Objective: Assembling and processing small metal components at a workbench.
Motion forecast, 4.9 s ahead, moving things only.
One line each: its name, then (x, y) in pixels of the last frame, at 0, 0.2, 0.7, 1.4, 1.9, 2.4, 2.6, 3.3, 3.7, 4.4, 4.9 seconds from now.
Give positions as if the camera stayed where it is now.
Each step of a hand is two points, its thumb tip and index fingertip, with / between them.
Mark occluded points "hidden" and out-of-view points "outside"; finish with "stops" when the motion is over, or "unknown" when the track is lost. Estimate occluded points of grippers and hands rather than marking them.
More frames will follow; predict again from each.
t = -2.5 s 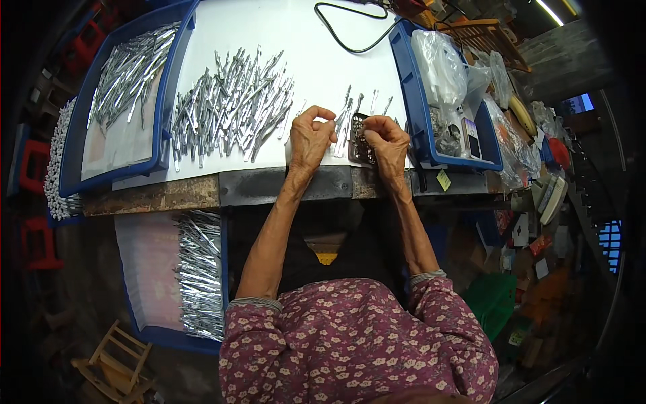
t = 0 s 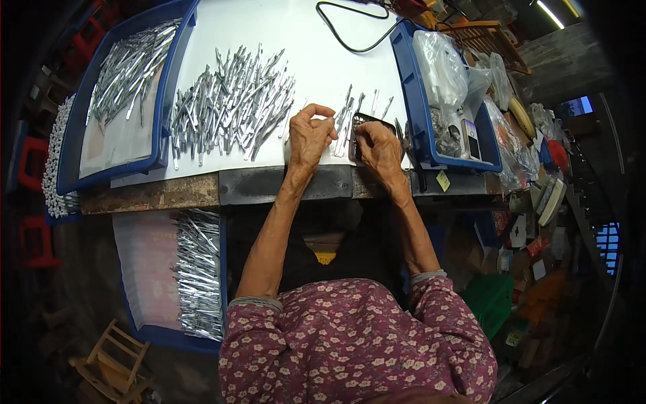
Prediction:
slim silver metal handle: (334, 122) (335, 121) (338, 122) (332, 121) (333, 121) (330, 114) (326, 111) (324, 108) (321, 108) (322, 107) (308, 104)
left hand: (334, 120)/(334, 116) (335, 121)/(335, 116) (336, 123)/(336, 117) (333, 118)/(333, 114) (333, 119)/(334, 115) (331, 116)/(333, 111) (324, 114)/(324, 111) (321, 112)/(322, 109) (320, 109)/(321, 104) (319, 107)/(318, 108) (305, 111)/(309, 105)
right hand: (363, 136)/(363, 131) (361, 134)/(363, 131) (367, 126)/(364, 127) (342, 121)/(340, 118) (342, 118)/(342, 114) (337, 111)/(343, 102) (331, 110)/(336, 99) (335, 99)/(333, 95) (329, 98)/(323, 94) (327, 94)/(329, 85) (351, 107)/(348, 100)

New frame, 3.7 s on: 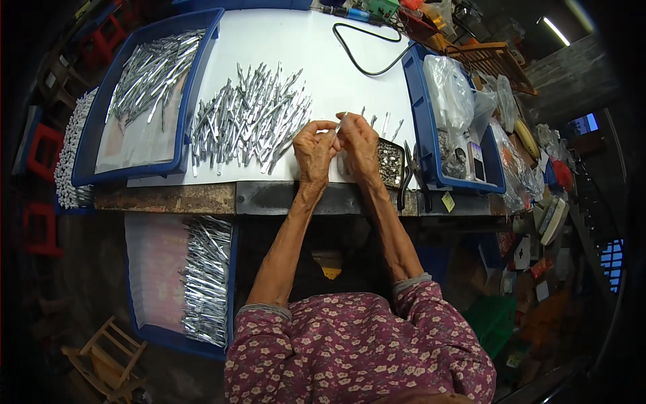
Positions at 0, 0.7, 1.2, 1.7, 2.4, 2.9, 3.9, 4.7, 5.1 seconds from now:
slim silver metal handle: (337, 130) (337, 130) (324, 126) hidden hidden hidden hidden hidden hidden
left hand: (336, 132)/(337, 127) (334, 130)/(334, 130) (322, 133)/(326, 127) (293, 137)/(301, 127) (321, 142)/(330, 134) (353, 131)/(353, 123) (330, 141)/(338, 130) (351, 140)/(355, 132) (364, 143)/(364, 136)
right hand: (345, 121)/(339, 117) (343, 118)/(345, 109) (364, 131)/(362, 124) (389, 164)/(390, 161) (373, 164)/(378, 161) (378, 161)/(383, 160) (383, 160)/(381, 156) (382, 149)/(382, 144) (376, 139)/(377, 135)

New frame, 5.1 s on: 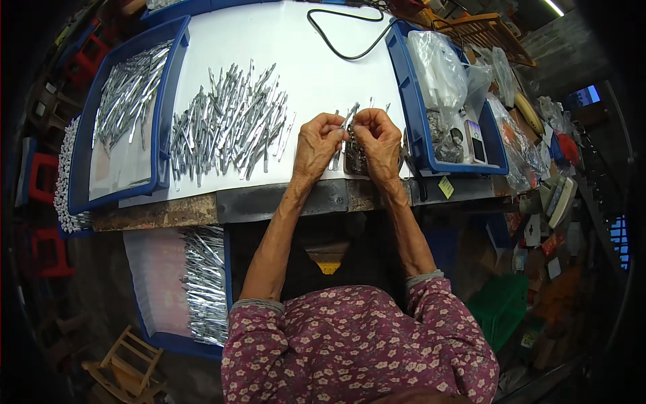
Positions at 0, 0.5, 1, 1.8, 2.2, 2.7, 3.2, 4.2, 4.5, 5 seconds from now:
right hand: (356, 126)/(356, 121) (355, 127)/(355, 123) (355, 128)/(355, 124) (351, 125)/(356, 120) (356, 119)/(357, 109) (353, 108)/(351, 109) (366, 142)/(367, 141) (349, 127)/(351, 121) (346, 125)/(351, 119) (347, 125)/(348, 117)

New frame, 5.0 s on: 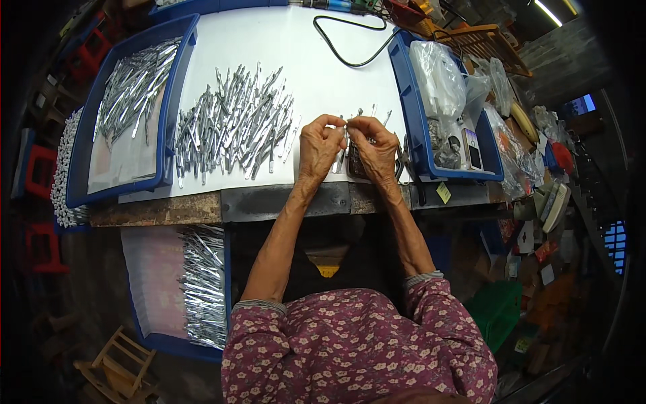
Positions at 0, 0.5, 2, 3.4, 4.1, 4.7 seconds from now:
left hand: (344, 131)/(344, 126) (344, 129)/(345, 127) (337, 123)/(339, 118) (267, 119)/(274, 113) (321, 137)/(322, 133) (328, 146)/(323, 131)
right hand: (352, 129)/(353, 122) (352, 130)/(351, 126) (351, 114)/(347, 112) (377, 151)/(377, 148) (363, 157)/(367, 155) (364, 153)/(371, 151)

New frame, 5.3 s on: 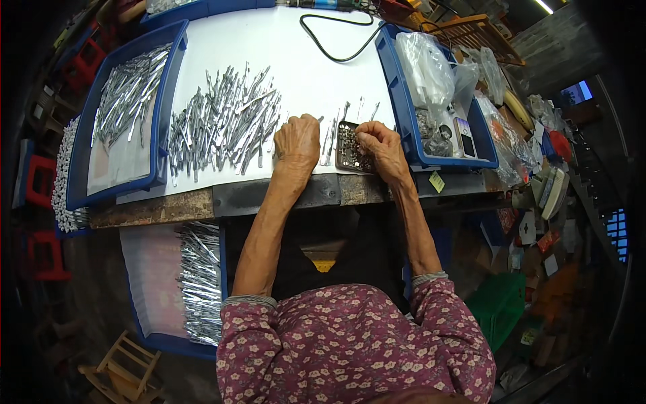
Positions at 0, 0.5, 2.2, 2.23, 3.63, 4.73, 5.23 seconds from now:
left hand: (304, 130)/(302, 132) (317, 122)/(309, 120) (320, 130)/(320, 122) (321, 130)/(321, 122) (315, 132)/(313, 124) (319, 132)/(319, 134) (320, 131)/(320, 129)
right hand: (359, 134)/(357, 134) (361, 132)/(360, 136) (330, 128)/(331, 121) (330, 128)/(332, 121) (330, 127)/(334, 118) (337, 111)/(334, 116) (334, 111)/(331, 117)

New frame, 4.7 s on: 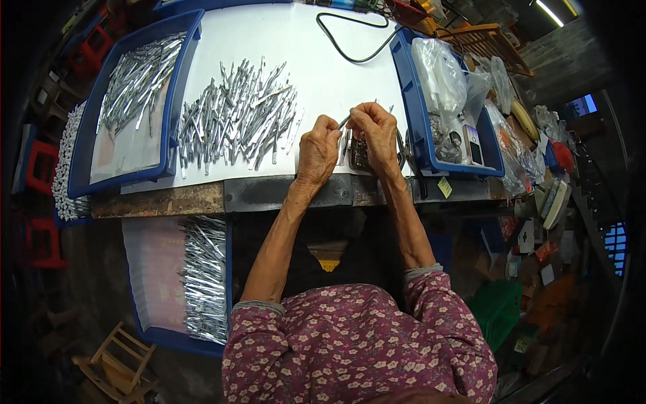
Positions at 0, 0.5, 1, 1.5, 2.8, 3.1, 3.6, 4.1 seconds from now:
slim silver metal handle: (342, 123) (341, 127) (340, 124) (339, 124) (341, 139) (340, 141) (350, 143) (352, 140)
left hand: (336, 131)/(335, 133) (337, 130)/(337, 128) (335, 128)/(339, 124) (332, 130)/(336, 126) (337, 144)/(339, 141) (337, 145)/(339, 141) (347, 148)/(347, 143) (350, 145)/(351, 144)
right hand: (356, 112)/(352, 116) (352, 111)/(348, 118) (375, 123)/(372, 129) (365, 144)/(367, 140) (346, 141)/(350, 135) (347, 142)/(351, 136) (355, 145)/(361, 138) (359, 142)/(364, 127)

